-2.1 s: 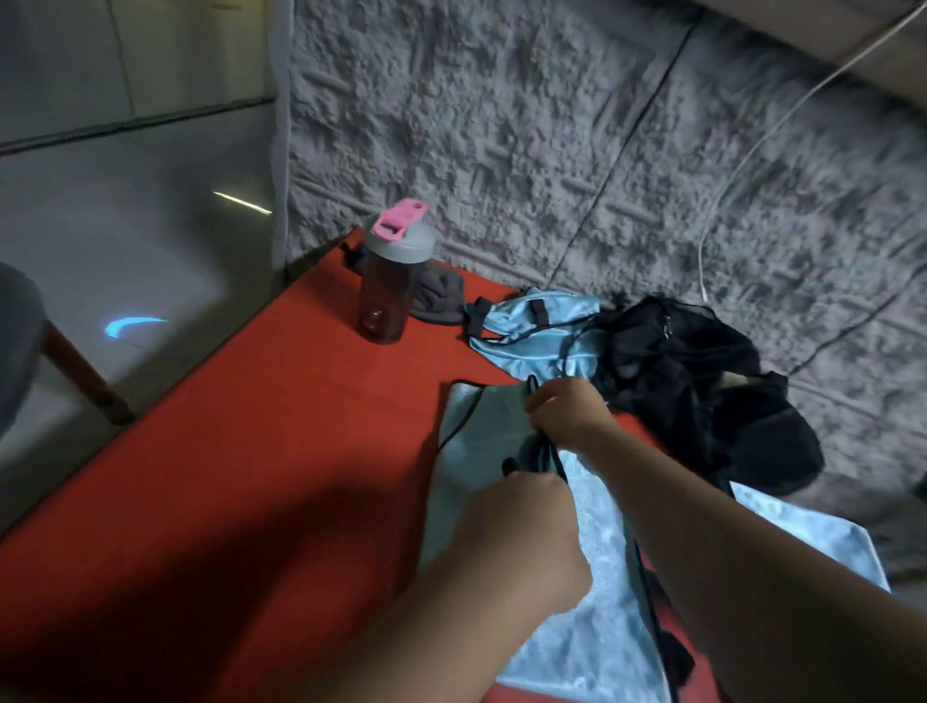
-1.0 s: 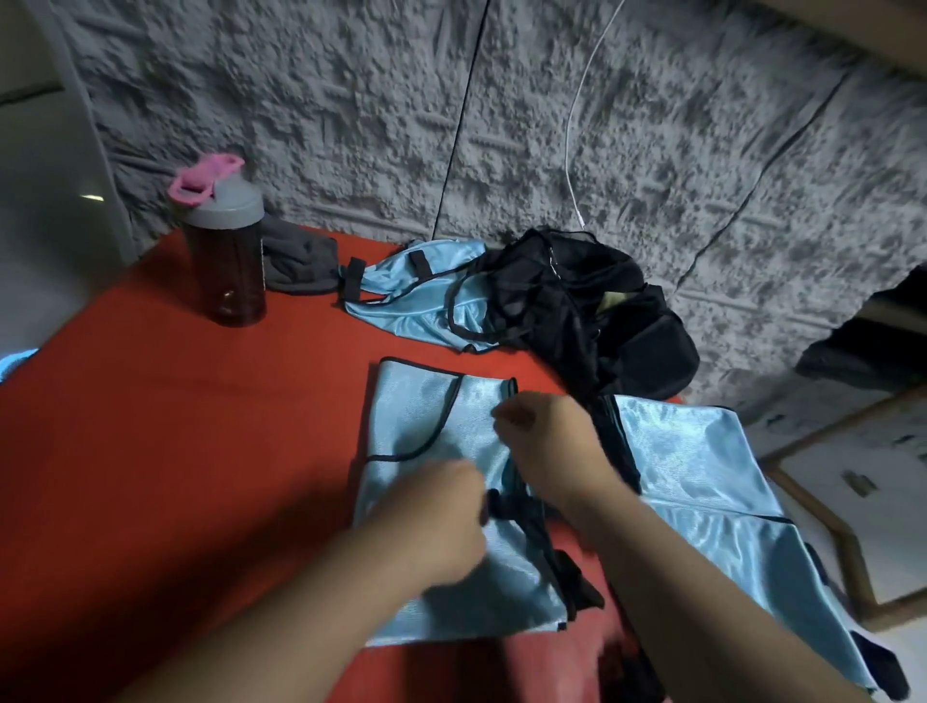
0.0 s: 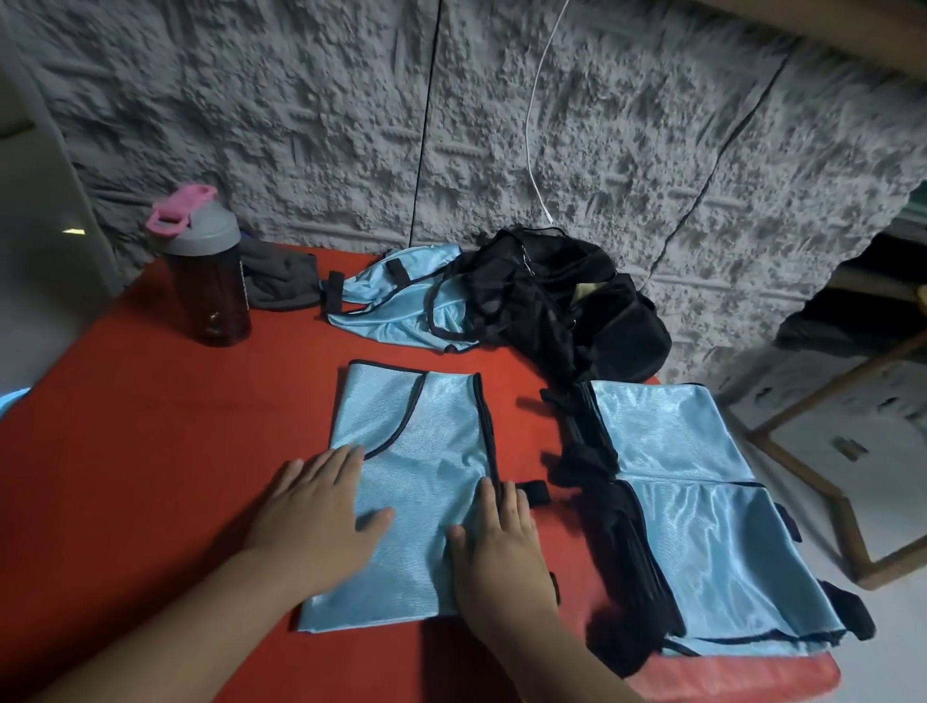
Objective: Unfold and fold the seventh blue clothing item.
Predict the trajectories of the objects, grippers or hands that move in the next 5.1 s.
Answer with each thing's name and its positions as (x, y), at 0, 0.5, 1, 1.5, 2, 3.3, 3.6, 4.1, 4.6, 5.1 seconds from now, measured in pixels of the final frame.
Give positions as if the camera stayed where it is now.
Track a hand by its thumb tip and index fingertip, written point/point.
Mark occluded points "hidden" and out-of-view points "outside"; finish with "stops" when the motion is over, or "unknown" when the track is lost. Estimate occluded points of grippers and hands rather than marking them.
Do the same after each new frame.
light blue satin vest with black trim: (420, 490) (402, 485) stops
left hand: (387, 505)/(358, 438) (372, 518)/(382, 467) (395, 537)/(391, 482) (413, 546)/(397, 479) (415, 585)/(388, 464) (374, 466)/(383, 408) (383, 404)/(383, 370) (385, 406)/(345, 363) (397, 418)/(368, 376) (331, 378)/(308, 357)
right hand: (452, 517)/(488, 471) (446, 519)/(457, 471) (411, 505)/(448, 451) (416, 507)/(453, 452) (395, 527)/(447, 453) (421, 432)/(440, 393) (410, 406)/(423, 367) (400, 406)/(437, 374) (421, 411)/(442, 378) (454, 381)/(460, 359)

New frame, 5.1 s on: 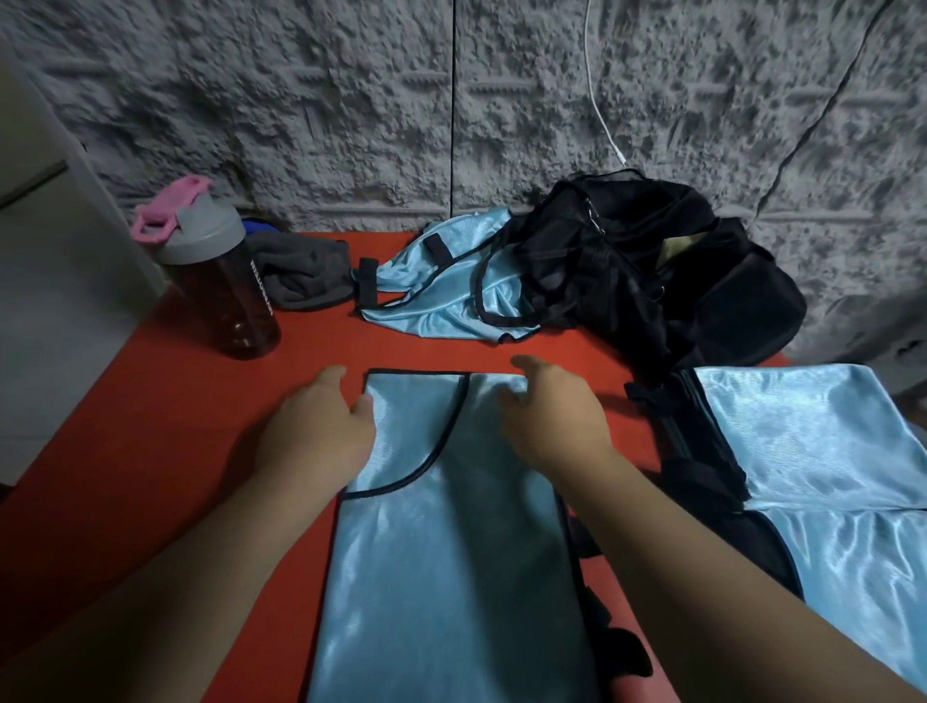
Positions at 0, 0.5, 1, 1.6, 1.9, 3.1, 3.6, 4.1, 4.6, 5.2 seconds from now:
light blue satin vest with black trim: (452, 522) (454, 527) (449, 538) (451, 533) (449, 530) (454, 546) (451, 534) (451, 535) (452, 532) (460, 543)
left hand: (363, 391)/(337, 366) (380, 420)/(363, 410) outside/(365, 673) (373, 630)/(361, 636) (359, 593)/(356, 606) (355, 456)/(356, 450) (351, 516)/(393, 447) (385, 521)/(372, 463) (335, 536)/(379, 471) (448, 538)/(436, 455)
right hand: (512, 384)/(517, 354) (522, 400)/(536, 371) (517, 659)/(514, 639) (558, 676)/(543, 649) (578, 685)/(559, 648) (534, 454)/(525, 435) (537, 438)/(519, 427) (534, 436)/(524, 427) (531, 434)/(530, 429) (460, 526)/(486, 430)

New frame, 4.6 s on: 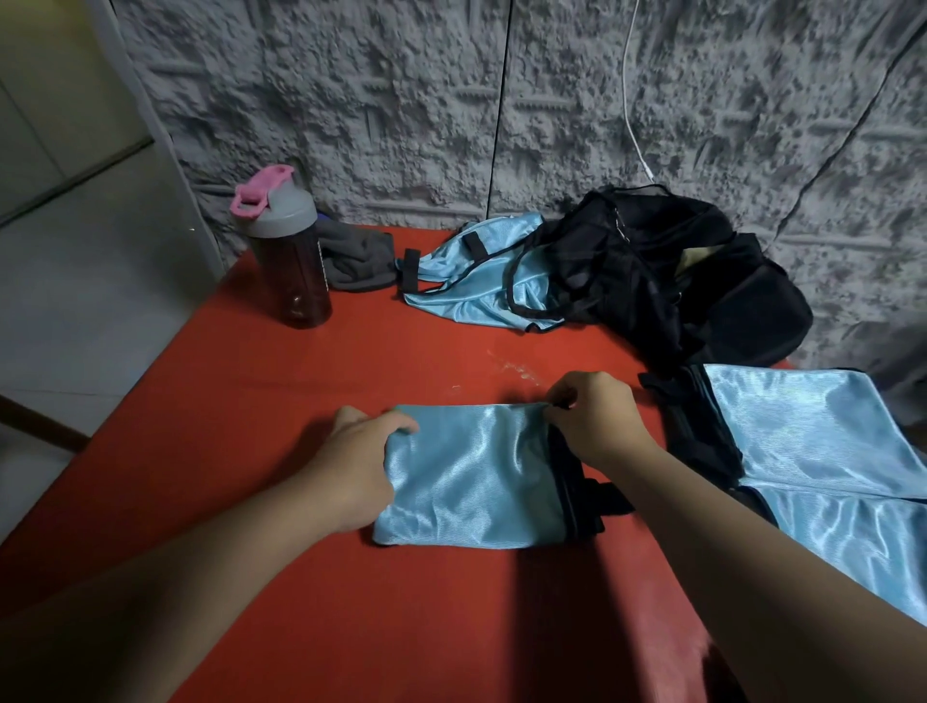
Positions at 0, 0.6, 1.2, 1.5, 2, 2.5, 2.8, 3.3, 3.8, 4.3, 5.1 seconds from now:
left hand: (376, 477)/(417, 427) (476, 483)/(466, 419) (465, 466)/(447, 406) (466, 462)/(431, 399) (483, 476)/(480, 407) (482, 473)/(456, 401) (458, 459)/(456, 399) (441, 489)/(427, 407) (405, 445)/(386, 440) (419, 431)/(421, 384) (405, 454)/(389, 455)
right hand: (550, 410)/(550, 405) (484, 479)/(512, 401) (485, 459)/(507, 402) (492, 433)/(521, 373) (493, 469)/(501, 410) (488, 470)/(513, 406) (486, 468)/(511, 406) (487, 468)/(513, 404) (550, 442)/(589, 449) (556, 459)/(589, 436) (547, 460)/(576, 468)

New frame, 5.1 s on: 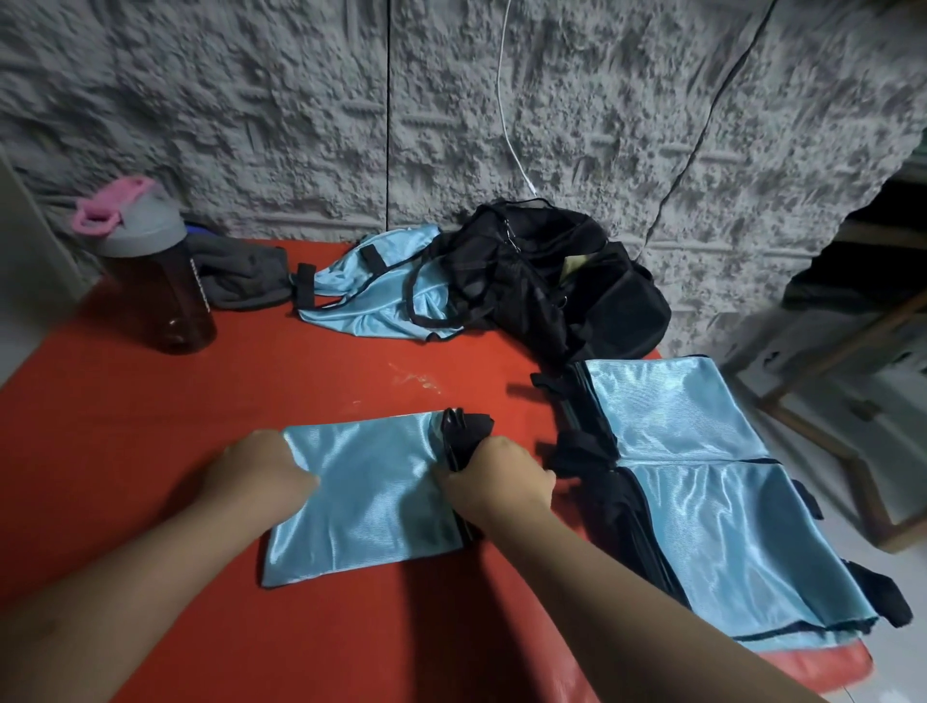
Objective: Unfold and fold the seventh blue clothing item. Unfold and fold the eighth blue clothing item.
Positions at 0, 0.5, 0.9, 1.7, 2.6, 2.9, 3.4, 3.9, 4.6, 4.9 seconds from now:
light blue satin vest with black trim: (377, 493) (375, 491) (378, 487) (662, 393) (675, 408) stops
light blue satin vest with black trim: (377, 287) (377, 287) (377, 287) (377, 287) (377, 287) (377, 287) (378, 290) (378, 301) (391, 345) (380, 398)
left hand: (304, 478)/(284, 482) (312, 476)/(313, 464) (291, 506)/(323, 467) (596, 397)/(606, 358) (564, 410)/(562, 387) (440, 421)/(441, 392) (392, 352)/(381, 312) (385, 386)/(373, 357) (363, 512)/(385, 470) (356, 642)/(371, 605)
right hand: (449, 466)/(477, 470) (441, 463)/(450, 444) (438, 463)/(446, 441) (716, 375)/(719, 366) (659, 364)/(684, 333) (477, 392)/(482, 364) (403, 412)/(419, 371) (406, 422)/(420, 375) (406, 456)/(412, 408) (388, 536)/(376, 511)

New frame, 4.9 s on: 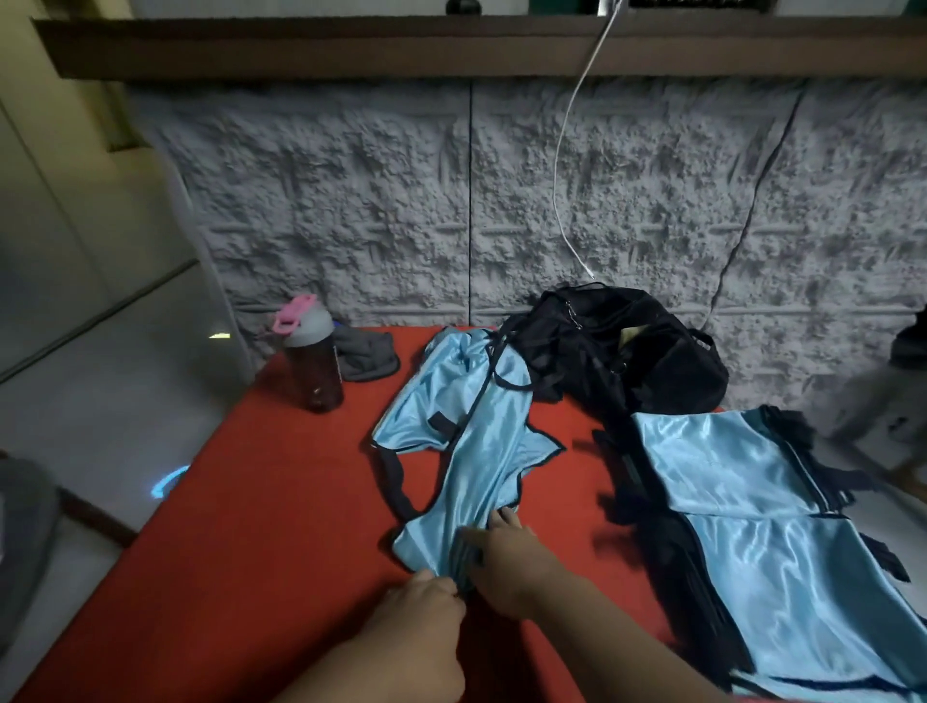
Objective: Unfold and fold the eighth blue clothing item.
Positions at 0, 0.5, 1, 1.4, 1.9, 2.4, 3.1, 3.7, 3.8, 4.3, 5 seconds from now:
light blue satin vest with black trim: (463, 446) (470, 488) (473, 518) (465, 531) (457, 548) (434, 539) (425, 541) (431, 555) (434, 558) (450, 568) (443, 565)
left hand: (445, 634)/(456, 611) (437, 599)/(451, 565) (443, 548)/(451, 541) (416, 552)/(385, 540) (447, 525)/(426, 488) (428, 507)/(421, 468) (370, 475)/(379, 464) (344, 454)/(354, 432) (352, 457)/(363, 429) (388, 480)/(395, 486) (385, 491)/(390, 485)
right hand: (469, 555)/(460, 539) (502, 592)/(519, 612) (479, 545)/(483, 545) (476, 554)/(477, 529) (474, 526)/(478, 509) (445, 561)/(428, 563) (497, 495)/(494, 491) (473, 462)/(496, 473) (502, 460)/(528, 444) (516, 473)/(523, 481) (510, 438)/(526, 462)

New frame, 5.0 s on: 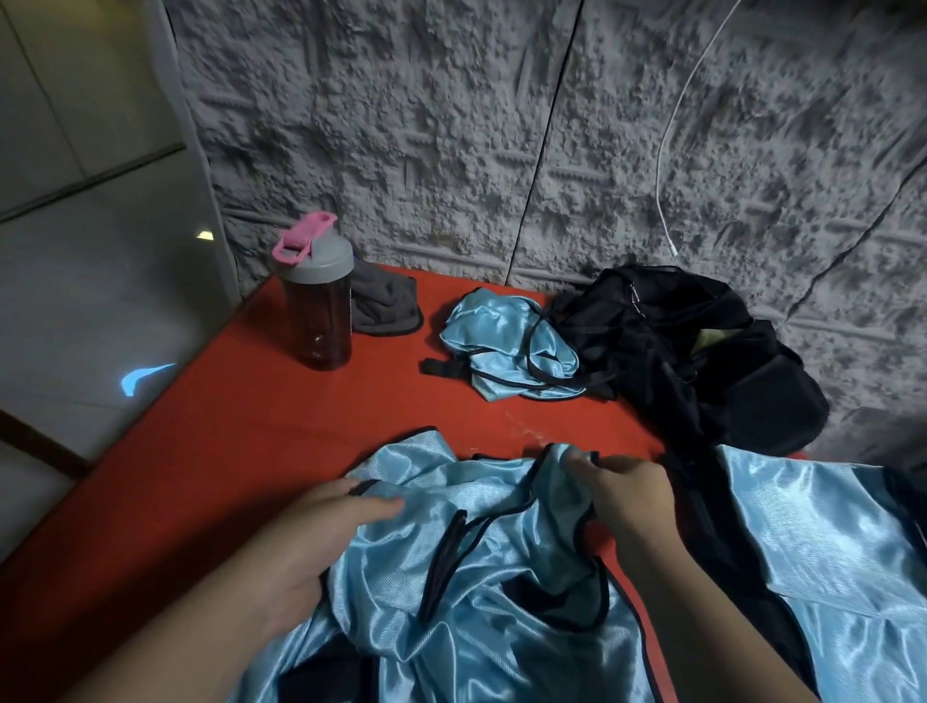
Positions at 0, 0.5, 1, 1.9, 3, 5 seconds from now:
light blue satin vest with black trim: (463, 609) (469, 652) outside hidden (469, 488) (488, 608)
left hand: (406, 513)/(411, 502) (375, 486)/(369, 435) (165, 384)/(215, 325) unknown
right hand: (567, 455)/(584, 488) (619, 431)/(627, 429) unknown

